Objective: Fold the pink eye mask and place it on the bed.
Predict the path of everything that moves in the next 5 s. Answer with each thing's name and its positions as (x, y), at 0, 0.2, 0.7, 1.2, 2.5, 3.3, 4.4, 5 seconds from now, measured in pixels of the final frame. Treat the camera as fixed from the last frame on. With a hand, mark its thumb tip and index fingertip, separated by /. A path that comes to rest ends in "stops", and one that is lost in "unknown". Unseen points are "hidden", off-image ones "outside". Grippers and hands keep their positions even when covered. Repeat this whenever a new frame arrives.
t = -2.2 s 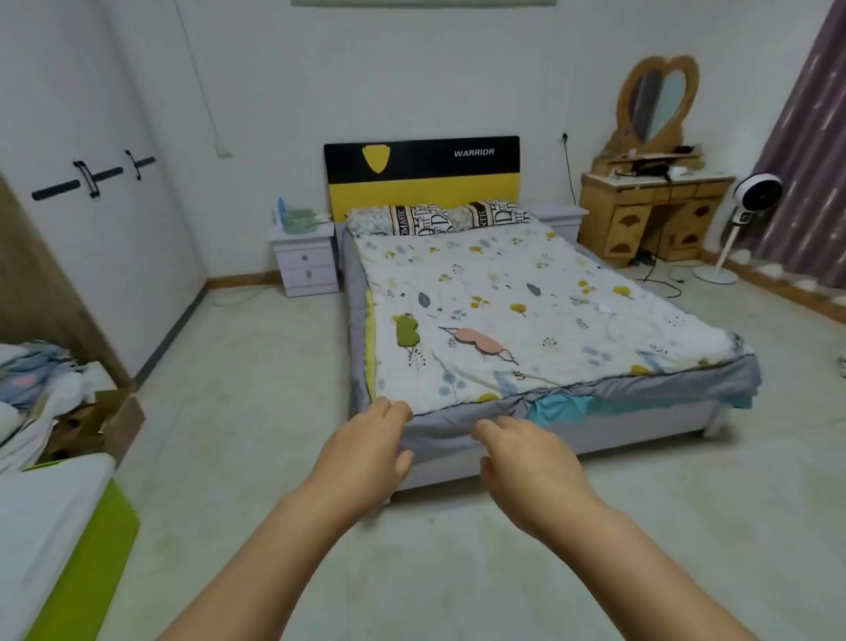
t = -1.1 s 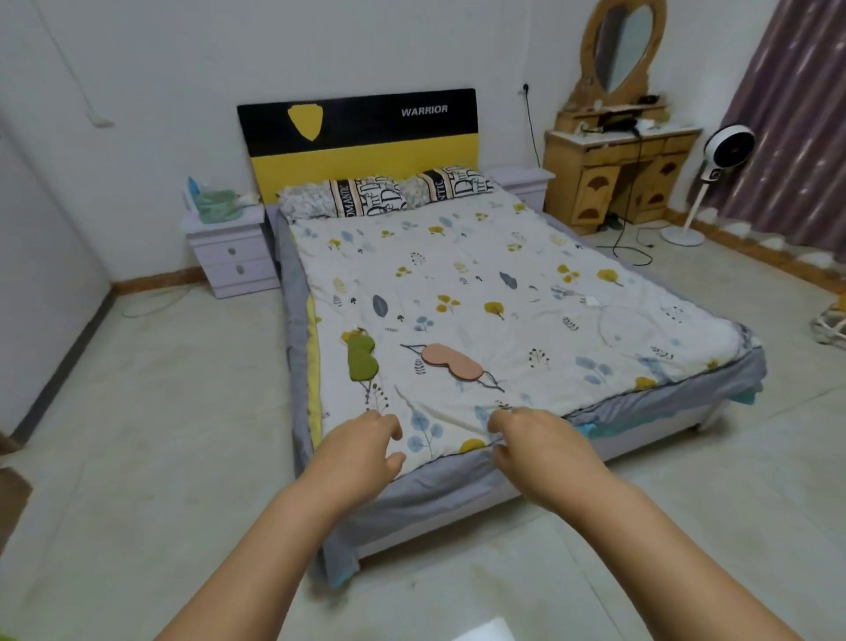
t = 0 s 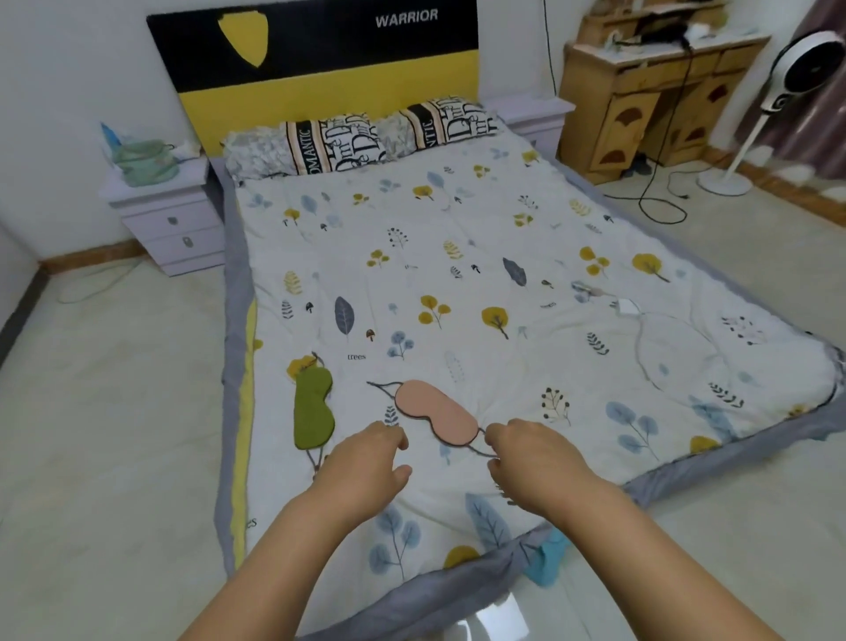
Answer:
pink eye mask with grey back: (438, 410) (438, 410) (438, 410) (440, 411) (419, 417) (424, 419) (430, 424) (477, 387)
left hand: (410, 456)/(405, 433) (407, 417)/(405, 400) (417, 396)/(416, 389) (422, 402)/(422, 396) (408, 397)/(410, 403) (408, 401)/(409, 404) (415, 405)/(409, 409) (458, 375)/(456, 372)
right hand: (504, 452)/(498, 454) (484, 416)/(479, 411) (472, 404)/(467, 402) (472, 420)/(467, 408) (426, 406)/(428, 392) (432, 402)/(438, 399) (439, 402)/(450, 388) (482, 368)/(488, 366)

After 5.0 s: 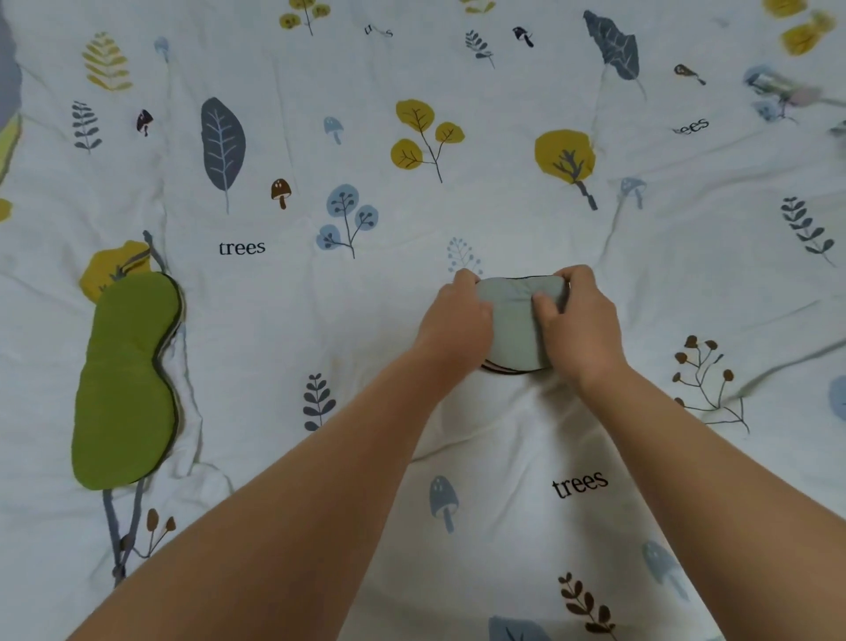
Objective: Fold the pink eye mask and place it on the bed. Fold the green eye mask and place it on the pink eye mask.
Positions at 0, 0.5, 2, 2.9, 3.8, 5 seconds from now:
green eye mask with beige back: (126, 381) (126, 381) (132, 372) (289, 380) (239, 394) (279, 409)
left hand: (479, 301)/(473, 290) (473, 300)/(462, 293) (145, 409)/(101, 373) (205, 372)/(184, 349) (220, 387)/(237, 417) (262, 392)/(241, 353)
right hand: (539, 288)/(551, 279) (547, 301)/(568, 276) (139, 313)/(109, 273) (366, 349)/(387, 349) (232, 428)/(196, 411) (283, 380)/(304, 324)

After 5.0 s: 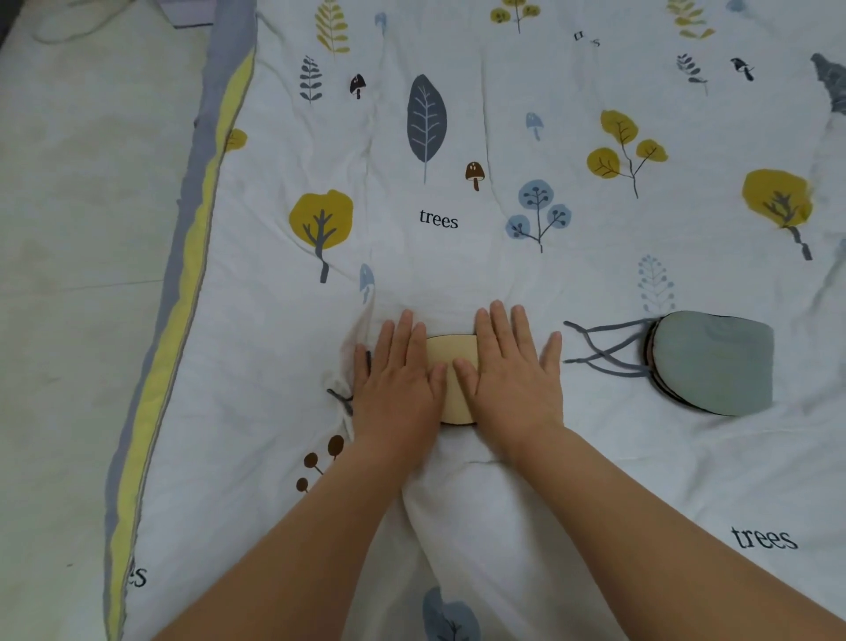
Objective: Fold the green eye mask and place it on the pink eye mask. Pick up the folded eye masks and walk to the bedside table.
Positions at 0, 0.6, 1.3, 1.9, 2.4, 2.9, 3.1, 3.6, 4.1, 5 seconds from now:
pink eye mask with grey back: (711, 362) (711, 362) (711, 362) (711, 362) (695, 468) (803, 604) outside hidden hidden hidden
green eye mask with beige back: (452, 378) (490, 373) (733, 362) (706, 360) (728, 402) outside hidden hidden hidden hidden
left hand: (438, 359)/(418, 317) (456, 334)/(442, 342) (697, 314)/(661, 317) (686, 321)/(649, 321) (699, 357)/(675, 342) (827, 404)/(764, 364) unknown
right hand: (460, 352)/(483, 304) (510, 337)/(525, 349) (768, 325)/(775, 333) (725, 316)/(736, 329) (750, 344)/(758, 353) outside unknown

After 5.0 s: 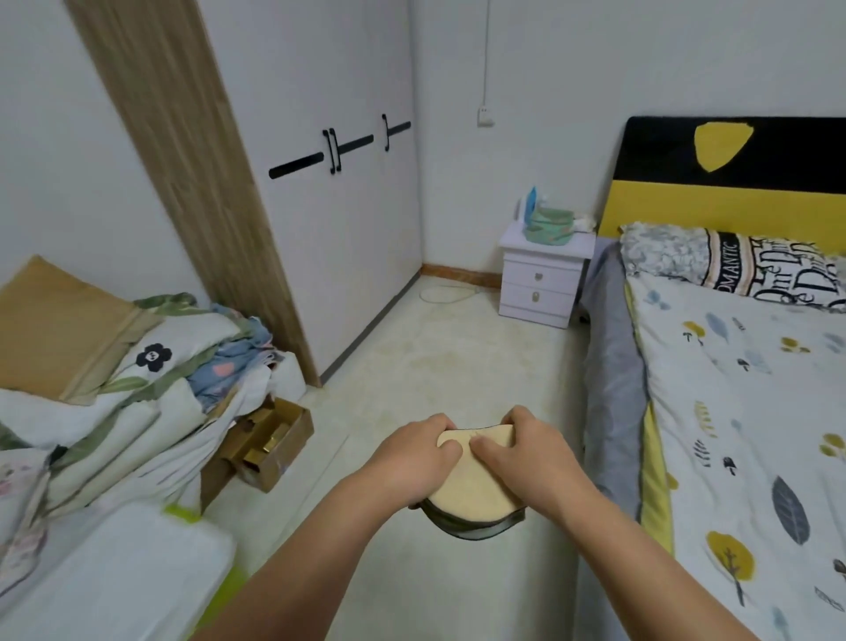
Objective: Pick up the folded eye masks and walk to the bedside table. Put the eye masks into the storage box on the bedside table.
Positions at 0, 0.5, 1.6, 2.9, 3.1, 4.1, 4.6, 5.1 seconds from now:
pink eye mask with grey back: (473, 531) (447, 365) (499, 235) (548, 188) (550, 189) hidden hidden hidden
green eye mask with beige back: (472, 476) (452, 334) (502, 220) (551, 178) (552, 179) (552, 220) (548, 235) (549, 227)
left hand: (450, 439)/(458, 436) (439, 310)/(448, 313) (496, 207)/(502, 212) (547, 171)/(551, 175) (548, 172)/(552, 176) (550, 214)/(551, 218) (545, 228)/(544, 232) (546, 222)/(544, 225)
right hand: (473, 433)/(496, 432) (456, 306)/(472, 311) (511, 204)/(515, 208) (557, 168)/(560, 170) (558, 170)/(561, 173) (557, 216)/(561, 219) (553, 230)/(556, 232) (555, 224)/(555, 226)

